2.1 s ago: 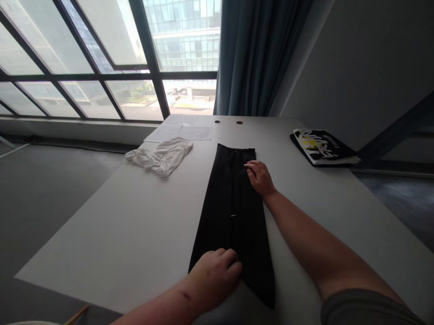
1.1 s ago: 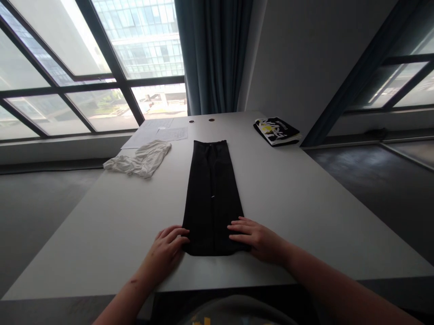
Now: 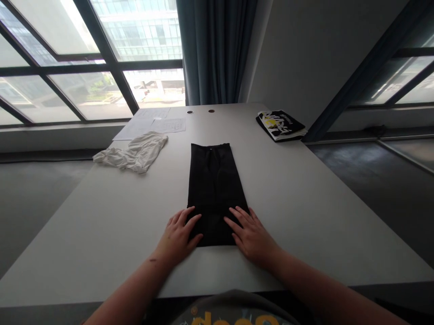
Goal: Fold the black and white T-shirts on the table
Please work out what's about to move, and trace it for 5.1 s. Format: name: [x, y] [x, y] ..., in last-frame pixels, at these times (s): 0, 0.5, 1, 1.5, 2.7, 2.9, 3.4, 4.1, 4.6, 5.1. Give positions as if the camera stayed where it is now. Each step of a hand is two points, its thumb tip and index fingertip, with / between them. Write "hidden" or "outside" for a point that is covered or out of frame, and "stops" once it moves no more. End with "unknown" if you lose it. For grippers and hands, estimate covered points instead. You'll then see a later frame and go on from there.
plain black garment: [215, 193] [215, 195] [217, 206] [216, 206] [218, 211] [217, 211] [218, 209] [217, 210] [218, 211] [220, 212]
left hand: [196, 232]/[199, 215] [186, 231]/[189, 220] [192, 205]/[193, 202] [194, 158]/[192, 153] [194, 173]/[195, 165] [189, 173]/[187, 166] [213, 189]/[211, 190] [218, 182]/[220, 184] [225, 188]/[231, 179] [228, 193]/[235, 187]
right hand: [235, 232]/[224, 217] [237, 239]/[231, 215] [244, 202]/[238, 197] [223, 157]/[222, 151] [234, 169]/[227, 163] [236, 170]/[234, 167] [234, 174]/[232, 176] [236, 178]/[233, 178] [236, 169]/[230, 167] [233, 169]/[231, 166]

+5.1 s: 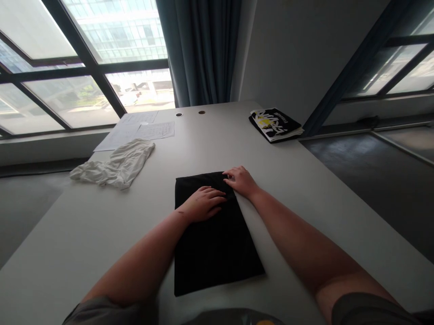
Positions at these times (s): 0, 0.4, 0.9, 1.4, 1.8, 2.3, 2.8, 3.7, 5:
plain black garment: [213, 231] [215, 232] [216, 232] [215, 230] [216, 229] [216, 228] [217, 230] [217, 228] [211, 218]
left hand: [221, 209]/[228, 201] [228, 210]/[233, 198] [228, 214]/[235, 202] [207, 210]/[213, 199] [185, 206]/[187, 203] [179, 199]/[181, 198] [185, 209]/[187, 208] [188, 194]/[185, 179] [183, 263]/[188, 258]
right hand: [225, 178]/[223, 175] [226, 173]/[224, 174] [225, 172]/[225, 174] [221, 179]/[217, 172] [201, 209]/[200, 207] [196, 200]/[197, 199] [201, 203]/[198, 201] [221, 189]/[218, 175] [260, 250]/[240, 241]

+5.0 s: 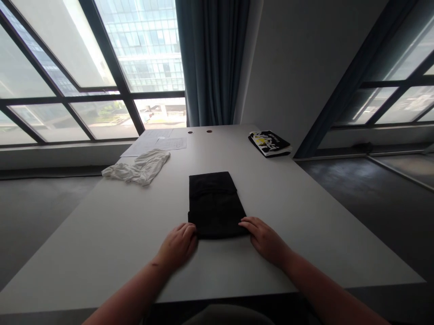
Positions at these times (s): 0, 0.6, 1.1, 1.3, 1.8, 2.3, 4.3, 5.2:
plain black garment: [216, 206] [221, 227] [215, 217] [218, 217] [217, 222] [213, 215] hidden [271, 138]
white T-shirt: [140, 168] [140, 168] [140, 168] [140, 168] [140, 168] [140, 168] [140, 168] [159, 168]
left hand: [193, 237]/[197, 234] [185, 223]/[188, 222] [188, 203]/[186, 202] [204, 203]/[206, 195] [209, 205]/[206, 206] [213, 204]/[209, 205] [206, 200]/[207, 204] [180, 182]/[180, 180]
right hand: [254, 233]/[238, 225] [258, 222]/[254, 224] [233, 196]/[232, 193] [232, 199]/[228, 194] [227, 200]/[229, 199] [229, 199]/[227, 189] unknown

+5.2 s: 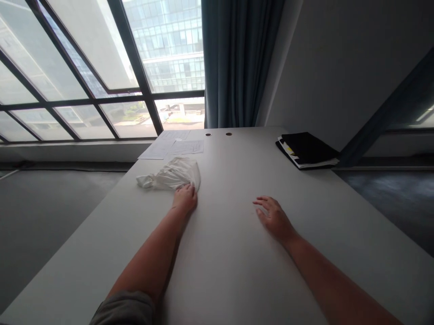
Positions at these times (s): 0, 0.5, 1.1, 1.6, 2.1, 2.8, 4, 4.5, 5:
white T-shirt: [174, 175] [238, 201] [239, 197] [239, 205] [242, 204] [246, 209] [241, 216] [231, 232] [222, 227]
left hand: [195, 194]/[196, 190] [219, 221]/[221, 214] [188, 191]/[187, 192] [186, 189]/[186, 187] [200, 202]/[199, 193] [188, 190]/[180, 176] [202, 200]/[200, 194] [197, 201]/[196, 191] [162, 193]/[160, 185]
right hand: [259, 209]/[253, 203] [253, 222]/[248, 213] [277, 209]/[271, 202] [295, 198]/[295, 198] [273, 215]/[268, 209] [311, 196]/[312, 198] [252, 254]/[245, 241] [258, 228]/[250, 218] [254, 240]/[257, 244]

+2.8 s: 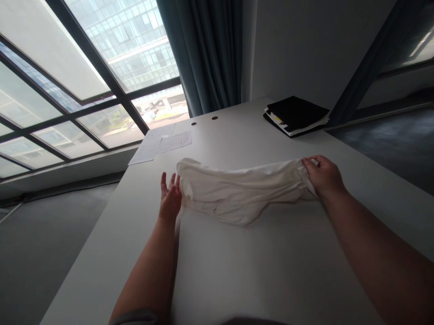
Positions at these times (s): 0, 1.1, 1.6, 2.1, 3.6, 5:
white T-shirt: [241, 190] [240, 197] [235, 214] [225, 212] [228, 212] [232, 212]
left hand: [178, 186]/[168, 173] [196, 192]/[194, 186] [193, 193]/[190, 184] [156, 194]/[152, 186] [196, 177]/[195, 170] [199, 177]/[196, 169]
right hand: [302, 162]/[305, 163] [252, 232]/[243, 221] [255, 206]/[246, 198] [251, 218]/[256, 221] [232, 173]/[228, 167] [233, 170]/[231, 161]

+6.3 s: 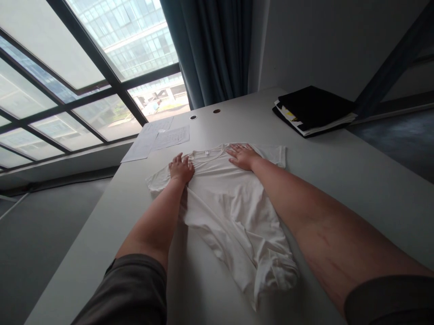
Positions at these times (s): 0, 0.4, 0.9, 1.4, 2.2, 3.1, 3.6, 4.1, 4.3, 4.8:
white T-shirt: [227, 206] [224, 203] [217, 206] [217, 221] [221, 228] [211, 262] [207, 268] [206, 283] [207, 284] [202, 282]
left hand: [193, 163]/[189, 156] [222, 268]/[228, 247] [203, 242]/[210, 239] [186, 252]/[192, 253] [193, 291]/[196, 284] outside outside outside outside outside
right hand: [229, 160]/[226, 150] [238, 150]/[233, 146] [262, 311]/[253, 288] [289, 293]/[292, 286] [342, 323]/outside outside outside outside outside outside

